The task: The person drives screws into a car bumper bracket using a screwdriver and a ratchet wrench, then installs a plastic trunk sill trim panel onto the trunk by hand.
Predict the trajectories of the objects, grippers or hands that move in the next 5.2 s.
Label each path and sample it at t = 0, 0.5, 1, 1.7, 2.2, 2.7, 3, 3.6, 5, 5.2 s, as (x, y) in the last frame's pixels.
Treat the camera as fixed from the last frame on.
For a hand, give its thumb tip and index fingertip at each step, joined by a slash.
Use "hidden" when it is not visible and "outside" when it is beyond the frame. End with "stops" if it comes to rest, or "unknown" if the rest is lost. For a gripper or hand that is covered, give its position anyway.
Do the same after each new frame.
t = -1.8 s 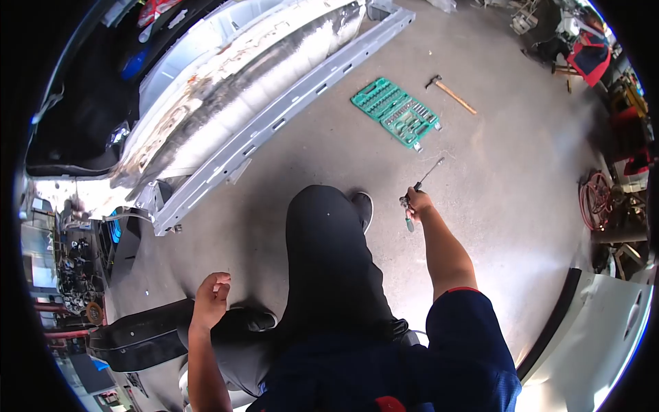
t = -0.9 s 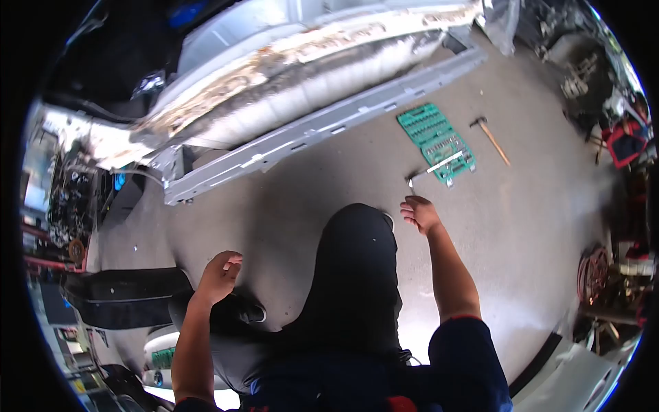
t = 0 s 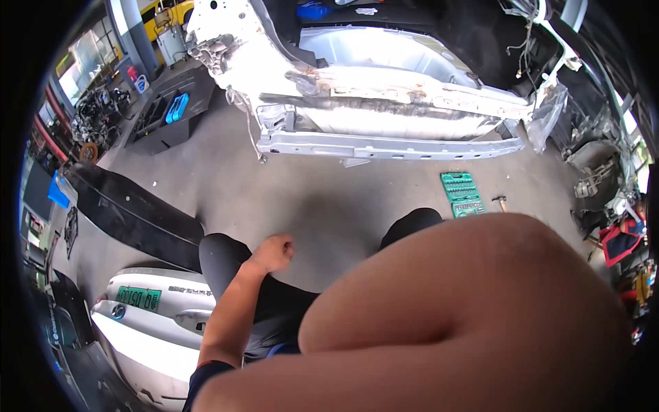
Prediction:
black ribbed plastic trunk sill trim panel: hidden hidden hidden hidden hidden hidden hidden hidden (418, 7) (432, 16)
left hand: (291, 249)/(291, 243) (293, 248)/(294, 243) (293, 250)/(293, 246) (298, 234)/(305, 231) (358, 49)/(361, 50) (380, 56)/(369, 58) (378, 57)/(372, 57) outside (410, 6)/(412, 2) (420, 19)/(424, 17)
right hand: (419, 344)/(428, 350) (418, 389)/(445, 392) outside/(510, 399) (422, 155)/(435, 158) (455, 57)/(459, 61) (499, 78)/(496, 75) (502, 80)/(503, 83) (505, 80)/(506, 80) (502, 88)/(499, 85) (505, 88)/(502, 86)

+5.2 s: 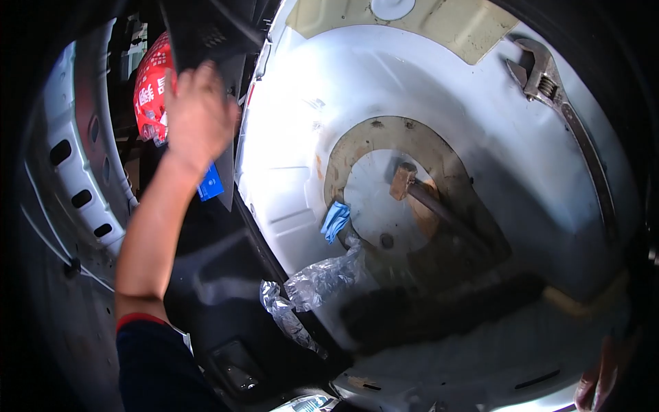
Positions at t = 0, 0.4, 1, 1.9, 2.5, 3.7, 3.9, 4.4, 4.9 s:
black ribbed plastic trunk sill trim panel: (211, 41) (355, 131) (416, 186) (303, 353) outside outside outside outside outside
left hand: (228, 103)/(216, 76) (321, 159)/(316, 131) (357, 166)/(375, 161) (233, 358)/(240, 361) outside (331, 400)/(321, 393) (338, 396)/(324, 390) (339, 401)/(326, 395) (338, 403)/(326, 398)
right hand: (611, 344)/(615, 328) (609, 362)/(614, 348) (597, 367)/(602, 355) unknown

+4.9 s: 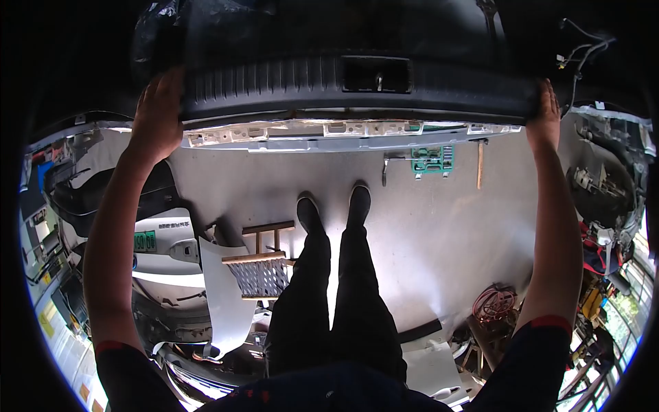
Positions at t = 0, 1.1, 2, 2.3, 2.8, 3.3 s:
black ribbed plastic trunk sill trim panel: (373, 84) (381, 79) (472, 108) (478, 101) (488, 113) (482, 112)
left hand: (169, 113)/(183, 64) (335, 106)/(353, 39) (465, 115)/(482, 79) (453, 96)/(486, 75) (473, 112)/(481, 84) (468, 107)/(488, 83)
right hand: (537, 103)/(540, 77) (540, 107)/(538, 77) (545, 124)/(545, 98) (547, 122)/(542, 100) (540, 130)/(545, 107) (542, 124)/(543, 105)

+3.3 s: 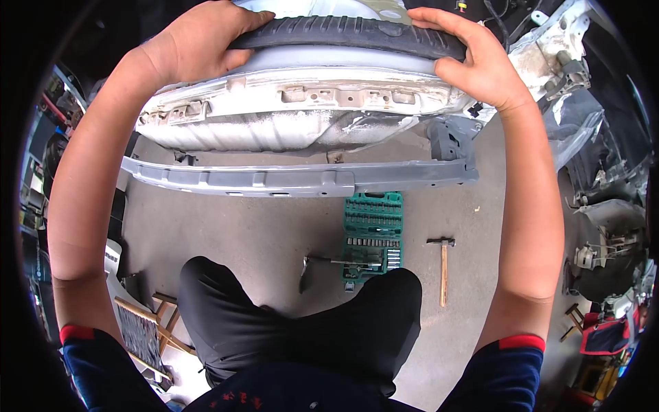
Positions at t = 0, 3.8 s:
black ribbed plastic trunk sill trim panel: (252, 37) (177, 54)
left hand: (233, 42)/(270, 10) (100, 106)/(116, 80)
right hand: (445, 62)/(413, 15) (256, 18)/(286, 26)

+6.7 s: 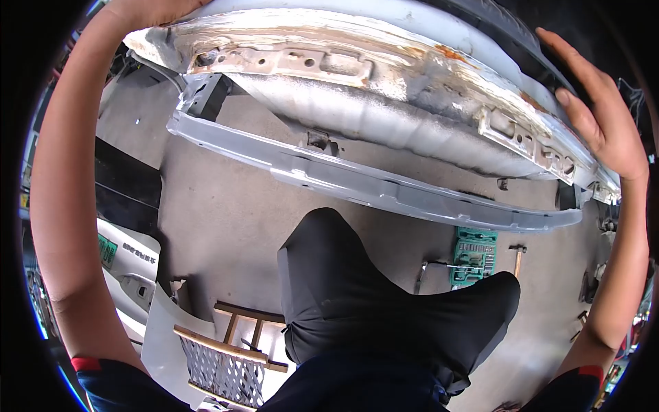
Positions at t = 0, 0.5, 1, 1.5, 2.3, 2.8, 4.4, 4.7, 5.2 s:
black ribbed plastic trunk sill trim panel: (525, 41) (532, 46) (535, 48) (528, 41) (532, 50) (543, 52) (521, 60) (551, 77) (531, 62)
left hand: outside outside outside outside outside (197, 5)/outside outside outside outside
right hand: (565, 91)/(549, 49) (567, 89)/(549, 41) (569, 97)/(552, 47) (572, 90)/(550, 38) (573, 95)/(554, 44) (576, 99)/(546, 29) outside unknown

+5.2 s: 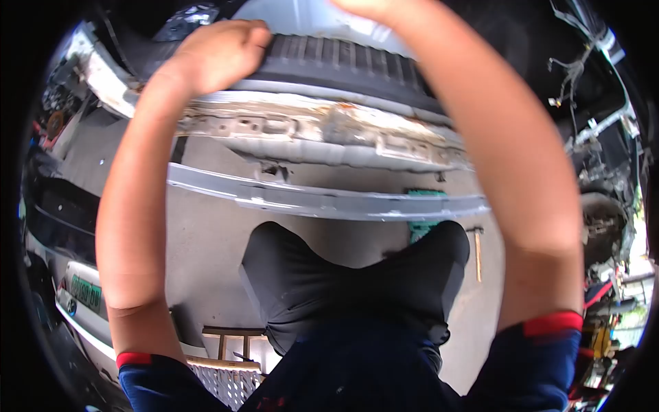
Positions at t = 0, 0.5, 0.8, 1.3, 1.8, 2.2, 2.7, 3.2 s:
black ribbed plastic trunk sill trim panel: (427, 82) (425, 91) (431, 93) (438, 97) (423, 122) (427, 119) (428, 122) (436, 78)
left hand: (263, 34)/(258, 37) (252, 33)/(253, 32) (262, 31)/(258, 30) (266, 31)/(269, 30) outside (313, 5)/(314, 11) outside (235, 22)/(225, 40)
right hand: (279, 4)/(284, 18) (555, 1)/outside (496, 67)/(486, 65) (513, 83)/(507, 98) (509, 92)/(515, 114) (513, 89)/(521, 111) (514, 88)/(520, 105) (509, 90)/(512, 105)

